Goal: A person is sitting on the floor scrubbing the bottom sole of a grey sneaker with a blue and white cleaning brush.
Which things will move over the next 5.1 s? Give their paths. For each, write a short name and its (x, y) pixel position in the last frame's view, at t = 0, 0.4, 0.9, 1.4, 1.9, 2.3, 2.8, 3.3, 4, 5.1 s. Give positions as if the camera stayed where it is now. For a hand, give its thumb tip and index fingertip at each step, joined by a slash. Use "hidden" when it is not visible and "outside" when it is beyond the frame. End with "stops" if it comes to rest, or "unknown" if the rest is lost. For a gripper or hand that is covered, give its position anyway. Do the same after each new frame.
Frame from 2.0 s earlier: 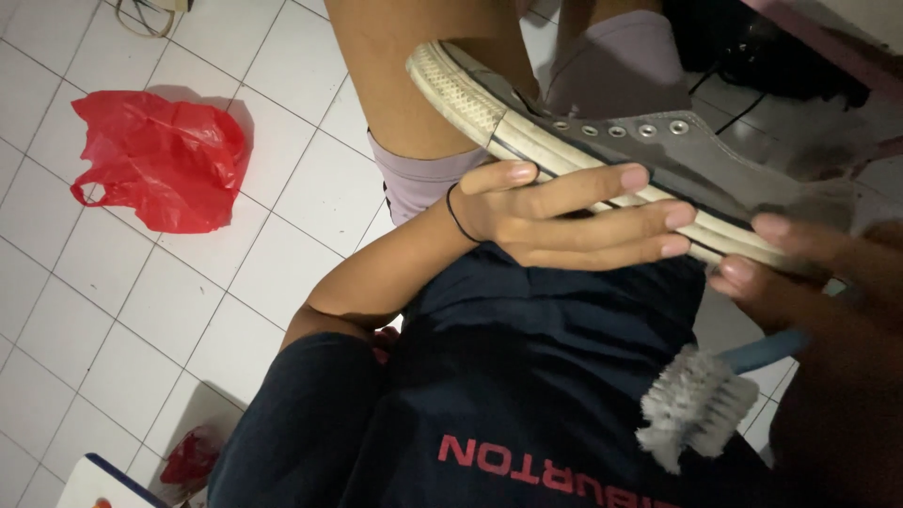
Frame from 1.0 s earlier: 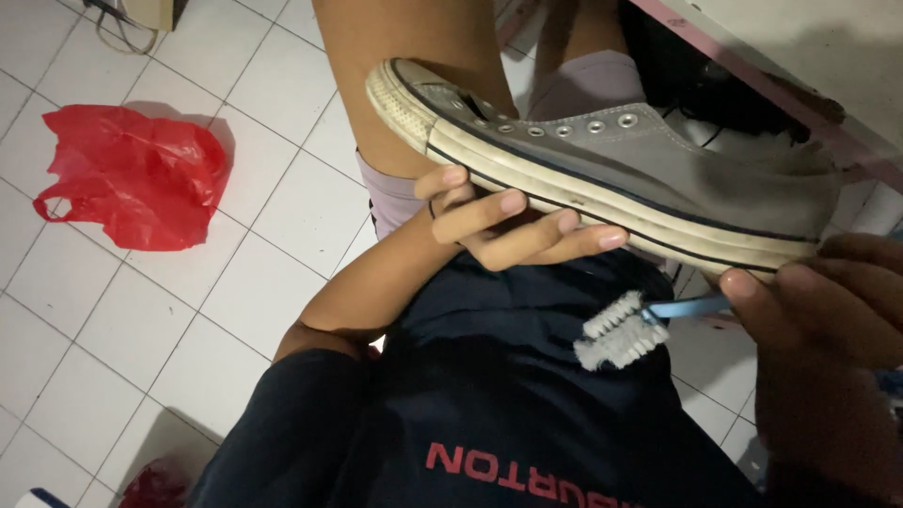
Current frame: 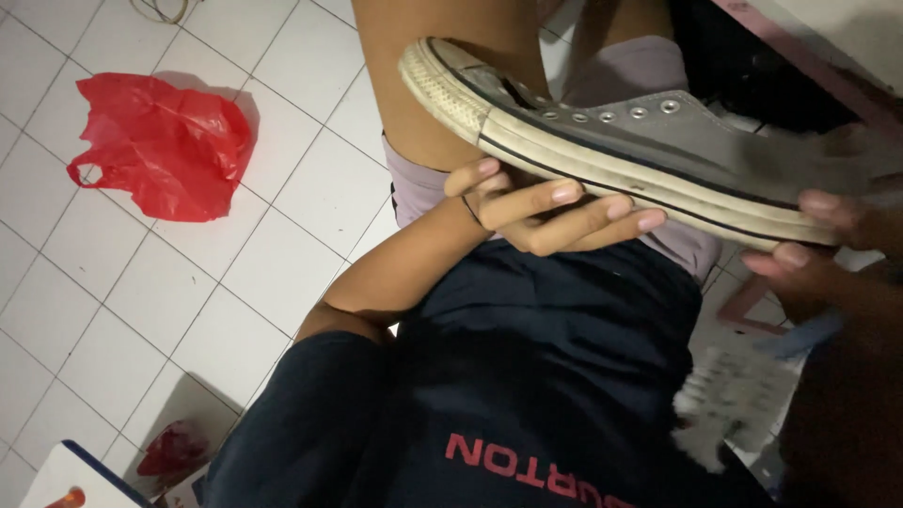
grey canvas sneaker: (642, 158) (641, 161) (638, 155) (644, 148) (649, 152) (643, 176) (645, 182) (636, 176) (645, 150) (647, 160)
blue and white cleaning brush: (769, 370) (781, 399) (737, 363) (702, 302) (706, 347) (820, 411) (781, 450) (738, 414) (712, 333) (768, 398)
left hand: (642, 234)/(653, 226) (654, 244)/(654, 231) (638, 227)/(648, 225) (658, 202)/(661, 210) (666, 219)/(658, 214) (641, 244)/(637, 236) (629, 249)/(633, 251) (636, 256)/(644, 252) (663, 213)/(645, 209) (673, 226)/(667, 225)
right hand: (782, 268)/(791, 222) (783, 282)/(761, 286) (734, 264)/(774, 279) (733, 227)/(757, 242) (747, 267)/(744, 259) (802, 320)/(817, 282) (771, 327)/(780, 342) (754, 303)/(768, 308) (768, 320)/(810, 263) (755, 273)/(772, 275)

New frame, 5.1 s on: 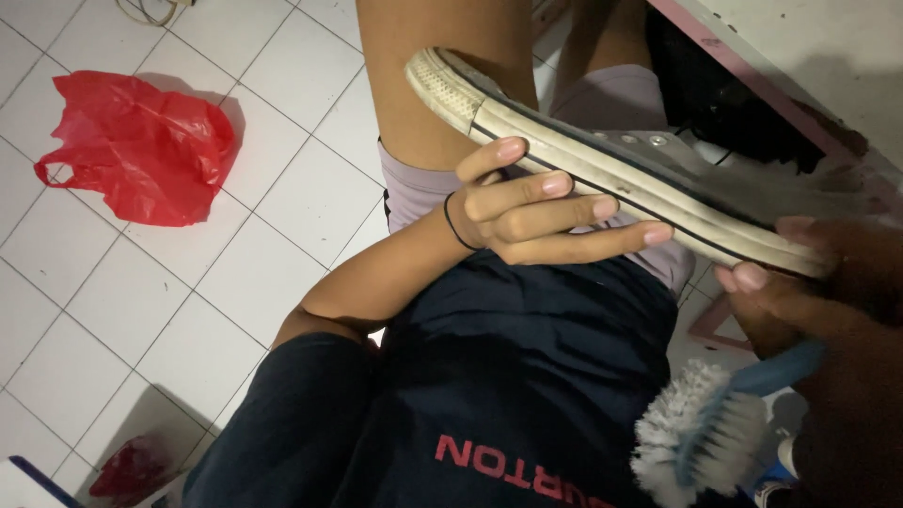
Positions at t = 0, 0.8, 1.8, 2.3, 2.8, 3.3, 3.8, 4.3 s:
grey canvas sneaker: (632, 172) (654, 167) (739, 218) (633, 178) (577, 192) (573, 191) (581, 200) (579, 203)
blue and white cleaning brush: (741, 395) (704, 322) (807, 274) (852, 253) (699, 207) (690, 204) (651, 237) (646, 219)
left hand: (656, 233)/(652, 230) (697, 188)/(731, 187) (720, 274)/(737, 162) (656, 227)/(625, 141) (607, 223)/(622, 162) (612, 219)/(620, 164) (592, 223)/(637, 146) (602, 230)/(650, 135)
right hand: (727, 279)/(743, 281) (703, 262)/(803, 213) unknown

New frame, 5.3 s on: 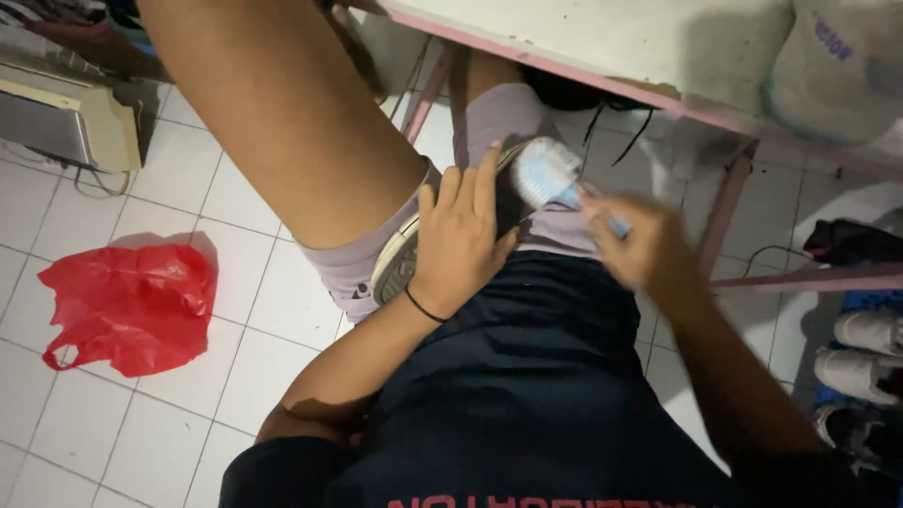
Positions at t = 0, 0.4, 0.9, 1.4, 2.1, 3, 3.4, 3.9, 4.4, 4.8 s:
blue and white cleaning brush: (567, 190) (563, 210) (545, 219) (547, 218) (575, 172) (537, 189) (578, 154) (546, 194) (550, 195) (557, 183)
right hand: (585, 218)/(579, 209) (586, 227)/(582, 218) (577, 228)/(569, 221) (575, 227)/(577, 223) (579, 199)/(576, 197) (566, 201)/(562, 195) (589, 191)/(584, 184) (572, 214)/(561, 209) (577, 207)/(567, 200) (576, 211)/(573, 202)

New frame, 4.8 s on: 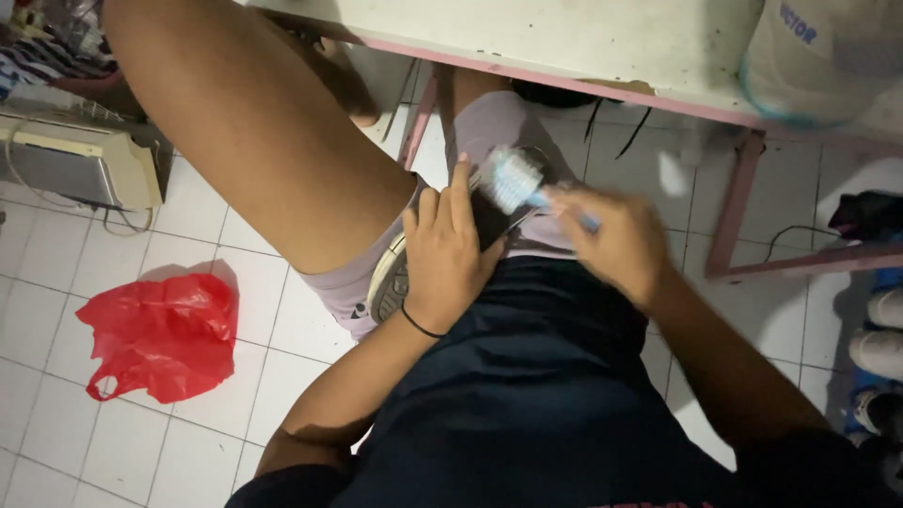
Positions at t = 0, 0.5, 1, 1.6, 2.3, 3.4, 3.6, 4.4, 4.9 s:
blue and white cleaning brush: (536, 193) (526, 202) (575, 159) (555, 168) (569, 189) (567, 192) (528, 235) (551, 218) (572, 197)
right hand: (558, 219)/(554, 211) (562, 211)/(555, 207) (588, 194)/(585, 181) (566, 199)/(563, 192) (580, 220)/(575, 218) (581, 227)/(576, 215) (560, 246)/(556, 240) (572, 228)/(573, 228) (579, 220)/(577, 213)

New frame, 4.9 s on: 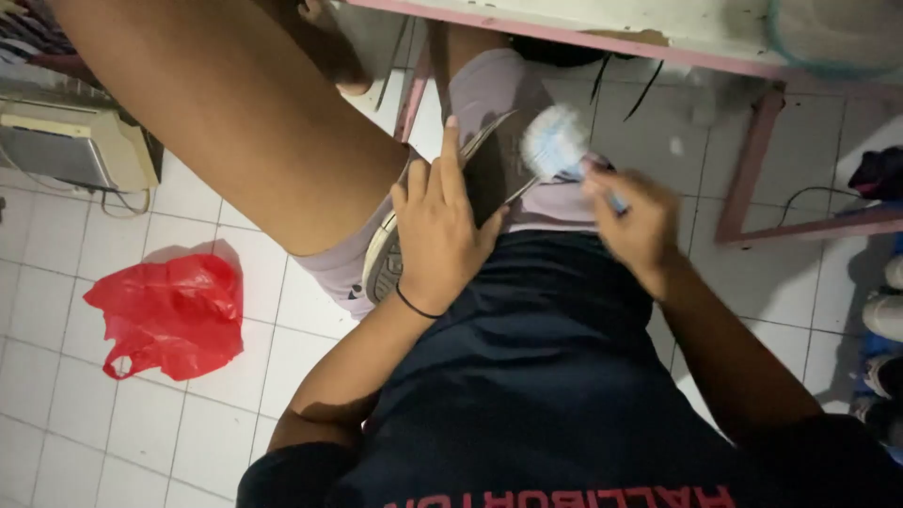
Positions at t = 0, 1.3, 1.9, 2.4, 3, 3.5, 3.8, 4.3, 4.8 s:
grey canvas sneaker: (457, 209) (455, 214) (468, 215) (482, 365) (510, 364) (494, 333) (444, 303) (446, 259) (453, 237)
blue and white cleaning brush: (576, 164) (554, 177) (637, 187) (610, 171) (560, 286) (589, 320) (507, 370) (464, 344) (482, 330)
left hand: (500, 220)/(449, 123) (496, 218)/(452, 125) (496, 231)/(524, 184) (427, 382)/(511, 326) (446, 404)/(500, 350) (420, 334)/(493, 285) (427, 274)/(450, 211) (408, 273)/(423, 238) (451, 315)/(433, 226)
right hand: (583, 189)/(581, 181) (570, 191)/(569, 187) (645, 205)/(646, 189) (599, 234)/(573, 213) (549, 347)/(526, 314) (531, 325)/(536, 320) (485, 312)/(483, 315) (469, 272)/(469, 291) (462, 270)/(459, 271)

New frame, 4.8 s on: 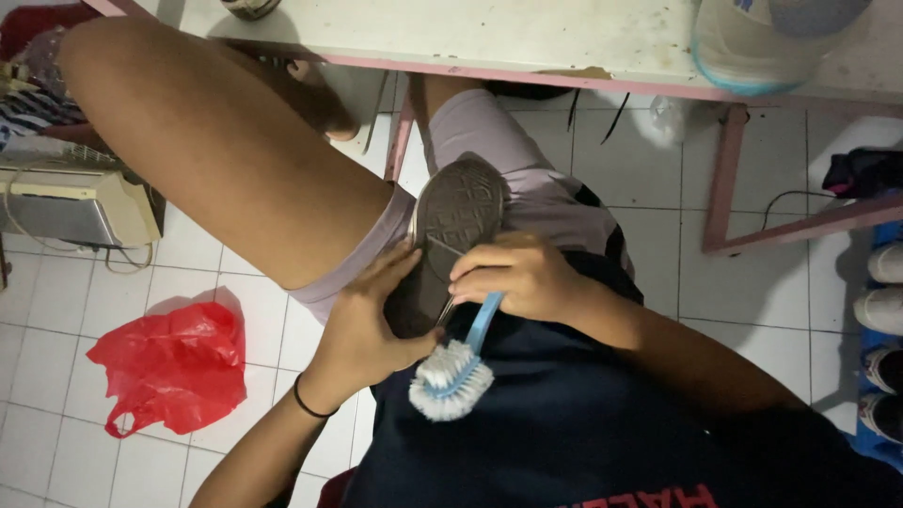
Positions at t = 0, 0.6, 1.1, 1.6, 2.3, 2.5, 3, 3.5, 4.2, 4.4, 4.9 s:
grey canvas sneaker: (437, 261) (438, 258) (441, 258) (444, 255) (451, 262) (451, 262) (455, 258) (442, 261) (436, 263) (416, 273) (443, 266)
blue and white cleaning brush: (470, 346) (466, 333) (470, 333) (477, 342) (481, 350) (481, 348) (482, 343) (481, 344) (494, 321) (480, 334) (496, 332)
left hand: (442, 335)/(420, 252) (434, 328)/(405, 263) (438, 328)/(412, 267) (448, 311)/(412, 247) (463, 318)/(422, 249) (465, 310)/(430, 223) (456, 313)/(427, 223) (465, 315)/(428, 203) (454, 322)/(424, 196) (434, 335)/(392, 198) (454, 327)/(416, 195)
right hand: (447, 290)/(445, 292) (444, 312)/(432, 280) (446, 311)/(441, 284) (454, 301)/(449, 298) (457, 301)/(458, 304) (458, 300)/(456, 301) (463, 291)/(455, 297) (462, 288)/(453, 299) (477, 269)/(469, 272) (462, 278)/(452, 282) (493, 267)/(464, 280)

